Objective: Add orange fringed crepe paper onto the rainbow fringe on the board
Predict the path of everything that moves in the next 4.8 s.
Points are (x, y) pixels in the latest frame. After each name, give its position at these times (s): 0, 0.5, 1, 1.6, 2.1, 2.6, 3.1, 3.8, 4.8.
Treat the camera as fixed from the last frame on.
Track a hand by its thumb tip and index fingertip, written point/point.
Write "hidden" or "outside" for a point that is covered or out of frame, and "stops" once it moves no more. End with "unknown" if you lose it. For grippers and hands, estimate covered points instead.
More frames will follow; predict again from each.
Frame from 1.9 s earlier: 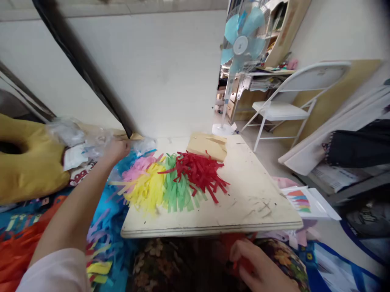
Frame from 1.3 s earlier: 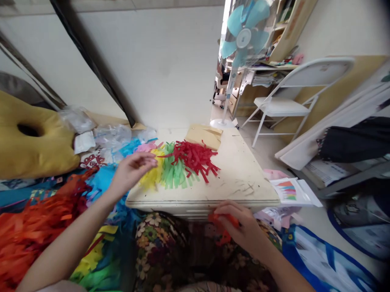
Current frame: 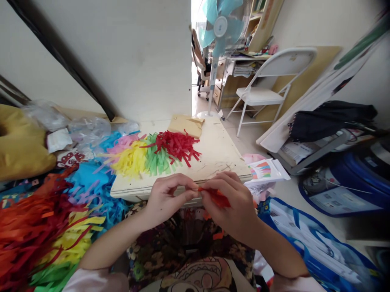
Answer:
orange crepe paper tassel: (216, 200) (216, 201) (220, 196) (222, 195) (208, 199) (186, 216) (175, 225) (164, 214) (145, 148)
left hand: (197, 192)/(197, 189) (198, 194)/(199, 190) (201, 192)/(205, 188) (203, 191)/(203, 189) (192, 191)/(194, 192) (177, 185)/(179, 188) (172, 187)/(173, 192) (172, 201)/(174, 170) outside
right hand: (205, 189)/(201, 190) (205, 190)/(200, 195) (208, 188)/(204, 188) (208, 187)/(210, 187) (198, 191)/(194, 191) (188, 200)/(188, 200) (175, 199)/(178, 204) (165, 187)/(169, 191) (152, 119)/(156, 118)

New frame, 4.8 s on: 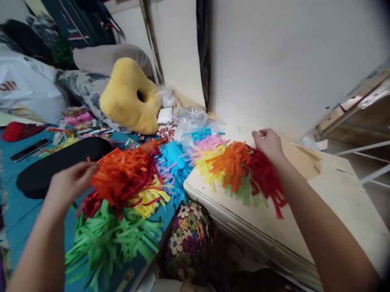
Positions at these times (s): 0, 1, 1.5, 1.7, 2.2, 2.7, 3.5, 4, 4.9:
orange fringed crepe paper sheet: (119, 172) (98, 157) (136, 172) (156, 180) (223, 206) outside outside outside outside
left hand: (101, 174)/(103, 169) (79, 137)/(75, 134) unknown
right hand: (254, 133)/(255, 133) (264, 211)/(262, 213) (266, 213)/(262, 215) (267, 214)/(262, 216) (275, 258)/(284, 219) outside outside outside outside

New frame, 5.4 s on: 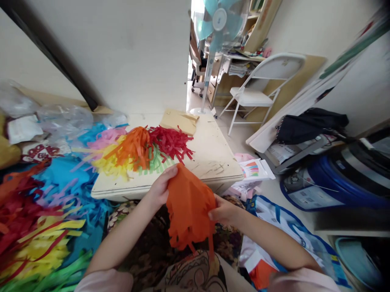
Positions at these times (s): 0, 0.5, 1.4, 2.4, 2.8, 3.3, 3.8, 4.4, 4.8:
orange fringed crepe paper sheet: (190, 207) (191, 208) (207, 194) (195, 169) (200, 163) (202, 165) (201, 168) (203, 171) (199, 171)
right hand: (209, 217)/(193, 205) (211, 237)/(193, 225) (220, 200)/(225, 205) (236, 180)/(233, 178) (244, 167)/(242, 165) (232, 175)/(235, 144) (209, 183)/(203, 173) (214, 172)/(213, 176) (205, 174)/(203, 171)

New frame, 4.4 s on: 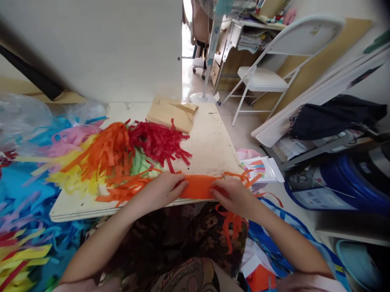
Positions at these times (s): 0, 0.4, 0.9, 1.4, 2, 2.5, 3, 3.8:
left hand: (188, 182)/(180, 193) (188, 187)/(183, 194) (191, 185)/(183, 195) (186, 184)/(180, 194) (183, 185)/(180, 195) (183, 184)/(179, 194) (185, 175)/(178, 182) (183, 182)/(175, 194)
right hand: (213, 190)/(212, 193) (200, 191)/(198, 185) (217, 188)/(218, 194) (215, 181)/(212, 182) (222, 180)/(220, 179) (203, 189)/(206, 187) (205, 185)/(204, 189) (209, 182)/(209, 186)

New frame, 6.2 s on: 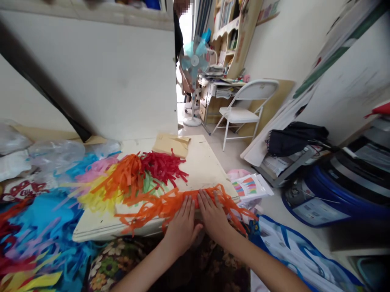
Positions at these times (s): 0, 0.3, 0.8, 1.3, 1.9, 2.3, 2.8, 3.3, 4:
left hand: (199, 220)/(194, 202) (183, 212)/(190, 201) (186, 210)/(191, 203) (186, 210)/(190, 206) (185, 210)/(189, 207) (184, 206)/(187, 207) (182, 193)/(177, 201) (182, 192)/(178, 198) (189, 213)/(186, 201)
right hand: (197, 213)/(197, 195) (195, 209)/(197, 195) (196, 206)/(197, 195) (198, 206)/(197, 195) (203, 207)/(198, 197) (195, 205)/(194, 206) (202, 197)/(206, 201) (202, 196)/(209, 198) (190, 212)/(190, 196)

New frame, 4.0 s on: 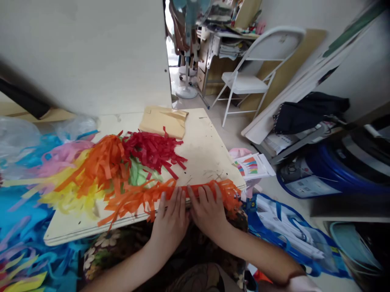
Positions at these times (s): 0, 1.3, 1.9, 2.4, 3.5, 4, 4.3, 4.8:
left hand: (189, 209)/(185, 193) (182, 203)/(188, 196) (181, 198)/(181, 201) (177, 192)/(173, 198) (184, 209)/(185, 196) (183, 215)/(186, 196) (185, 211)/(184, 196) (184, 204)/(188, 198)
right hand: (191, 204)/(190, 186) (195, 202)/(192, 197) (194, 199)/(192, 198) (203, 191)/(206, 193) (204, 195)/(202, 195) (196, 209)/(191, 191) (201, 203)/(205, 188) (195, 202)/(190, 198)

